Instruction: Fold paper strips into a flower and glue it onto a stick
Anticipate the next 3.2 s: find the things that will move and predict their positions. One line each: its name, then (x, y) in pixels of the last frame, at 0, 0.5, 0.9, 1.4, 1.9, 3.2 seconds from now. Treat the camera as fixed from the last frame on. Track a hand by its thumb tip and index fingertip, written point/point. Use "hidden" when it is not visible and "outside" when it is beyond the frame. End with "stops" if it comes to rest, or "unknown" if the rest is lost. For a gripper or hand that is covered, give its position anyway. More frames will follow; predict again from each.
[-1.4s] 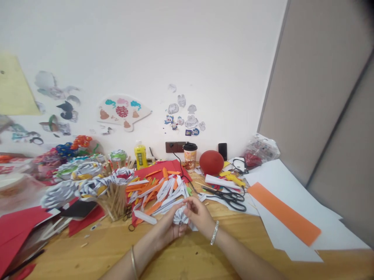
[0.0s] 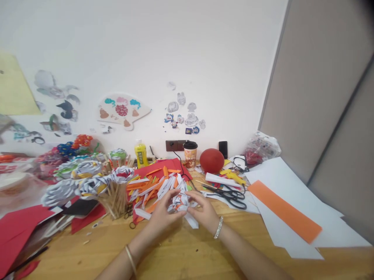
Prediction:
white and orange folded paper flower: (180, 203) (178, 201) (181, 206) (181, 205) (181, 204) (192, 199)
bunch of paper flowers on sticks: (87, 184) (87, 184) (87, 184) (87, 184) (87, 184) (78, 189)
left hand: (185, 210)/(181, 192) (184, 209)/(180, 190) (180, 212)/(185, 198) (178, 213)/(181, 195) (178, 213)/(182, 195) (78, 206)/(77, 211)

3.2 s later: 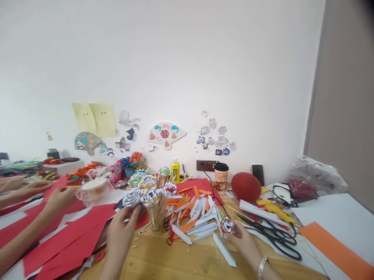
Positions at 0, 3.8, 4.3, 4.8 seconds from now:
left hand: (140, 208)/(138, 213) (159, 204)/(154, 201) (167, 228)/(146, 217) (232, 243)/(229, 216)

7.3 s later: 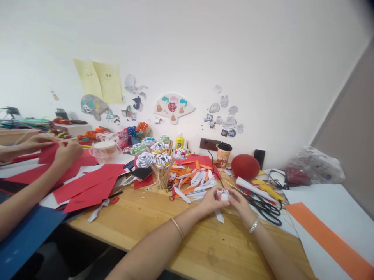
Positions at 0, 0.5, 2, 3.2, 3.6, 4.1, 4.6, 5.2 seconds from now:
white and orange folded paper flower: (222, 195) (222, 194) (219, 188) (221, 194) stops
left hand: (230, 204)/(225, 191) (229, 200)/(225, 191) (227, 197)/(224, 184) (219, 197)/(226, 187) (221, 196)/(223, 185) (224, 197)/(225, 187) stops

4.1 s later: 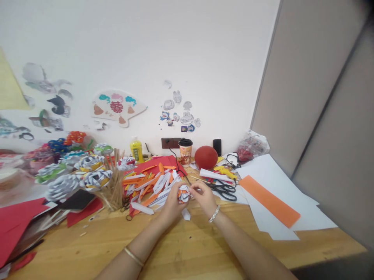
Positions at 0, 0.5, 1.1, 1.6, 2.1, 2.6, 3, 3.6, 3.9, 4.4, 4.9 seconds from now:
right hand: (190, 189)/(190, 192) (192, 187)/(191, 189) (192, 189)/(190, 191) (193, 190)/(187, 190) (193, 190)/(188, 186) (191, 195)/(184, 185) (192, 194)/(185, 186) (190, 196)/(182, 188) (189, 198)/(182, 186) (190, 194)/(188, 191) (190, 193)/(189, 193)

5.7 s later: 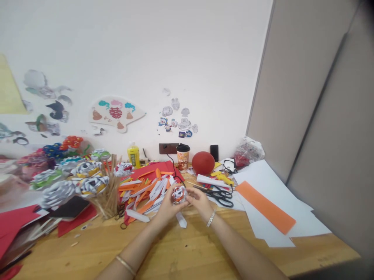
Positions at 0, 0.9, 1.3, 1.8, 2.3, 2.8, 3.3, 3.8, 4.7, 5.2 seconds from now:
white and orange folded paper flower: (179, 194) (179, 200) (179, 202) (180, 200) (181, 200) (181, 201) (182, 201) (181, 200) (181, 202) (182, 203)
left hand: (186, 202)/(182, 187) (183, 207)/(186, 196) (183, 212)/(183, 198) (182, 199)/(184, 200) (181, 194)/(183, 201) (182, 195)/(183, 203) (181, 194)/(183, 200) (181, 193)/(186, 194) (182, 193)/(188, 196) unknown
right hand: (186, 197)/(185, 191) (186, 200)/(183, 200) (185, 203)/(183, 204) (185, 200)/(186, 202) (186, 198)/(185, 201) (185, 201)/(185, 202) (187, 199)/(186, 202) (184, 201)/(185, 203) (186, 199)/(187, 196) (185, 199)/(187, 197)

